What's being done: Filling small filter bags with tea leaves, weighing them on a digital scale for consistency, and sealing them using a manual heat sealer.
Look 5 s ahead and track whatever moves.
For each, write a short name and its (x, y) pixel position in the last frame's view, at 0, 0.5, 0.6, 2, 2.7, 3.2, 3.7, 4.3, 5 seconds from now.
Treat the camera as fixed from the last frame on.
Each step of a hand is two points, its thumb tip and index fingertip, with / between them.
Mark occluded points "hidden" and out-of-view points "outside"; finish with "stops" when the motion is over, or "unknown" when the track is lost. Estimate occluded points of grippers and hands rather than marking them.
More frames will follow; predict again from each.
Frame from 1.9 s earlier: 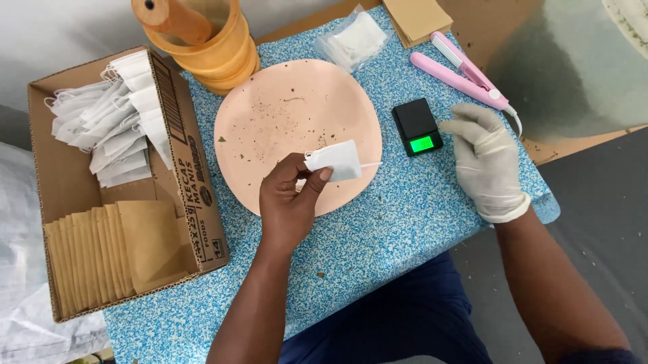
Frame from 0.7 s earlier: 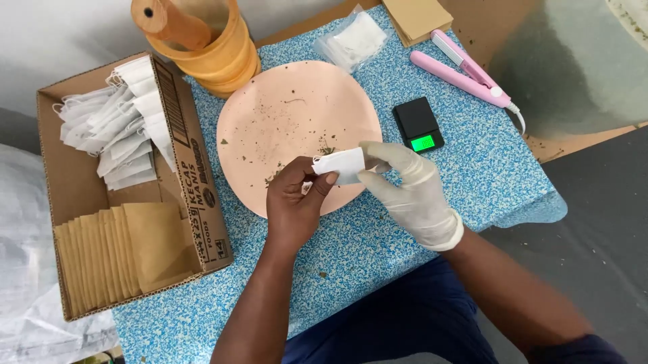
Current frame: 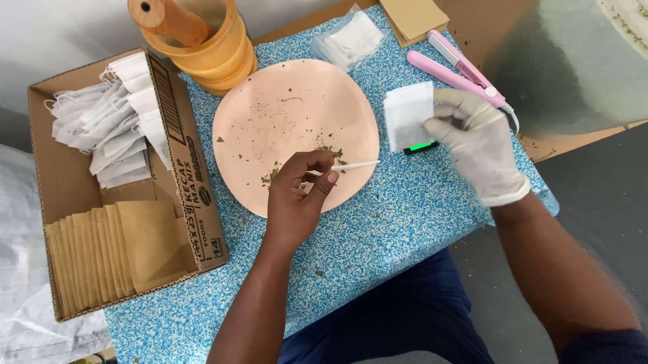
white filter tea bag: (409, 116) (417, 104) (416, 103) (415, 109) (415, 109) (415, 109) (415, 109) (415, 107) (356, 135)
left hand: (336, 172)/(332, 154) (333, 171)/(332, 155) (334, 170)/(331, 155) (318, 165)/(319, 154) (318, 165)/(320, 154) (319, 165)/(320, 154) (320, 165)/(320, 154) (318, 164)/(318, 154) (332, 172)/(322, 142)
right hand: (417, 123)/(423, 94) (432, 110)/(420, 91) (427, 109)/(428, 84) (454, 94)/(455, 79) (453, 96)/(455, 80) (454, 95)/(455, 79) (443, 101)/(445, 84) (438, 106)/(441, 86) (376, 145)/(383, 137)

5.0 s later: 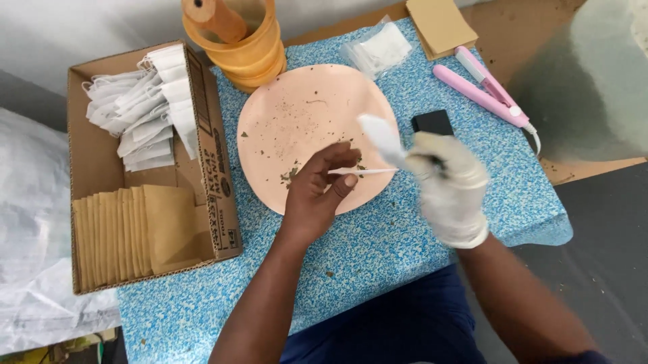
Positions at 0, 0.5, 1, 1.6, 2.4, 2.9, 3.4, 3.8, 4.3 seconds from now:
white filter tea bag: (383, 141) (327, 160) (324, 156) (328, 159) (327, 159) (329, 160) (331, 161) (344, 164) (366, 155)
left hand: (354, 175)/(347, 145) (314, 158)/(309, 151) (313, 158)/(311, 153) (317, 160)/(315, 155) (317, 159)/(317, 156) (319, 160)/(319, 157) (321, 162)/(321, 158) (337, 165)/(336, 164) (344, 169)/(337, 147)
right hand: (401, 153)/(409, 145) (423, 140)/(405, 131) (447, 135)/(432, 127) (447, 131)/(432, 128) (511, 125)/(472, 105) (484, 141)/(458, 145) (477, 143)/(456, 145) (382, 178)/(388, 155) (380, 160)/(388, 141)

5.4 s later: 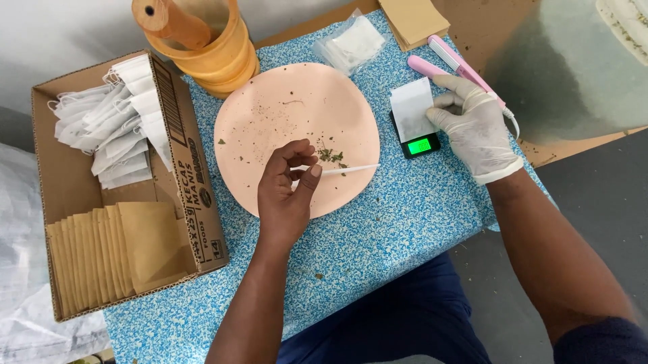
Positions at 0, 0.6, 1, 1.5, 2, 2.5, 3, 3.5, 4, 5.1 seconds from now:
white filter tea bag: (414, 109) (413, 113) (413, 113) (413, 113) (413, 113) (413, 113) (413, 113) (413, 113) (413, 113) (381, 111)
left hand: (317, 167)/(306, 145) (315, 166)/(308, 143) (315, 167)/(307, 143) (315, 166)/(308, 143) (316, 167)/(309, 144) (316, 166)/(310, 144) (317, 166)/(311, 144) (316, 167)/(310, 145) (316, 167)/(310, 145) (277, 157)/(265, 134)
right hand: (428, 113)/(421, 67) (450, 98)/(456, 77) (450, 97)/(458, 76) (450, 97)/(457, 76) (451, 96)/(457, 76) (450, 98)/(456, 76) (449, 97)/(455, 77) (447, 102)/(452, 79) (441, 99)/(443, 81) (392, 95)/(397, 59)

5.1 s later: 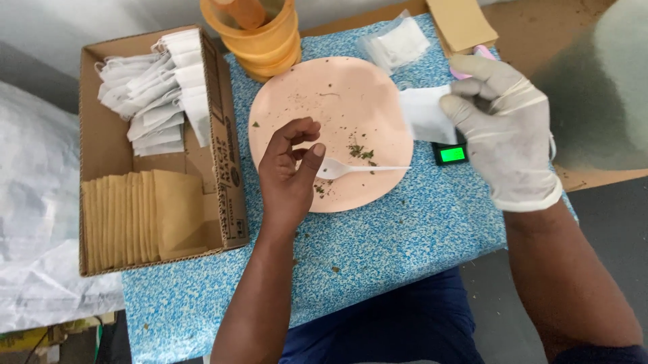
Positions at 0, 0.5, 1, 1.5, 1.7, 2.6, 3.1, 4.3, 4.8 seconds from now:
white filter tea bag: (428, 114) (323, 149) (316, 139) (325, 143) (325, 143) (325, 144) (326, 145) (368, 165) (421, 146)
left hand: (319, 146)/(309, 122) (304, 144)/(299, 138) (297, 141)/(296, 136) (308, 143)/(304, 140) (308, 143)/(304, 140) (309, 144)/(305, 142) (309, 144)/(306, 141) (355, 165)/(351, 163) (362, 167)/(353, 135)
right hand: (442, 100)/(454, 64) (361, 143)/(340, 111) (476, 138)/(463, 119) (469, 137)/(453, 130) (468, 136)/(453, 130) (509, 128)/(490, 107) (499, 126)/(473, 140) (377, 182)/(388, 158) (425, 154)/(440, 122)

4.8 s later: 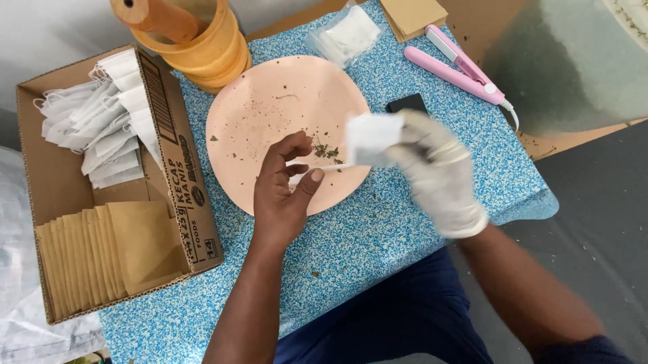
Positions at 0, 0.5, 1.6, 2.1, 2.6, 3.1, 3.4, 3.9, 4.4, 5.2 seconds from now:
white filter tea bag: (374, 139) (412, 104) (413, 104) (413, 104) (413, 104) (413, 104) (413, 104) (413, 104) (414, 104) (335, 151)
left hand: (318, 169)/(305, 137) (312, 166)/(299, 137) (312, 163)/(301, 136) (311, 164)/(300, 137) (311, 164)/(301, 137) (312, 164)/(302, 137) (311, 164)/(302, 137) (312, 164)/(301, 137) (311, 165)/(299, 136) (273, 153)/(298, 136)
right hand: (380, 146)/(389, 112) (429, 108)/(416, 79) (447, 91)/(448, 73) (450, 90)/(450, 72) (449, 93)/(449, 72) (450, 92)/(450, 72) (449, 93)/(449, 73) (449, 93)/(449, 73) (430, 96)/(432, 75) (344, 164)/(361, 119)

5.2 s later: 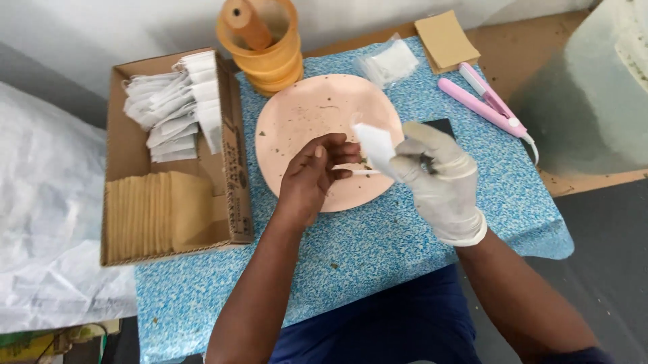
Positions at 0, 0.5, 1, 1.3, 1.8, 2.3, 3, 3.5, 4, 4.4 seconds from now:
white filter tea bag: (377, 150) (336, 161) (339, 154) (327, 139) (325, 142) (333, 146) (333, 146) (333, 149) (335, 151) (337, 154)
pink heat sealer: (485, 103) (485, 103) (485, 103) (481, 98) (479, 90) (381, 151) (380, 178) (390, 145) (374, 143) (371, 149)
left hand: (321, 146)/(343, 136) (331, 162)/(346, 149) (328, 159)/(322, 130) (321, 151)/(307, 138) (318, 150)/(312, 136) (328, 153)/(322, 143) (327, 152)/(323, 143) (328, 152)/(324, 143) (330, 153)/(329, 143) (331, 154)/(329, 145)
right hand: (382, 163)/(402, 126) (351, 157)/(364, 125) (376, 110)/(383, 95) (472, 107)/(484, 88) (478, 110)/(486, 72) (379, 189)/(373, 116) (374, 192)/(366, 150) (379, 169)/(390, 117) (367, 169)/(372, 120) (364, 168)/(368, 133)

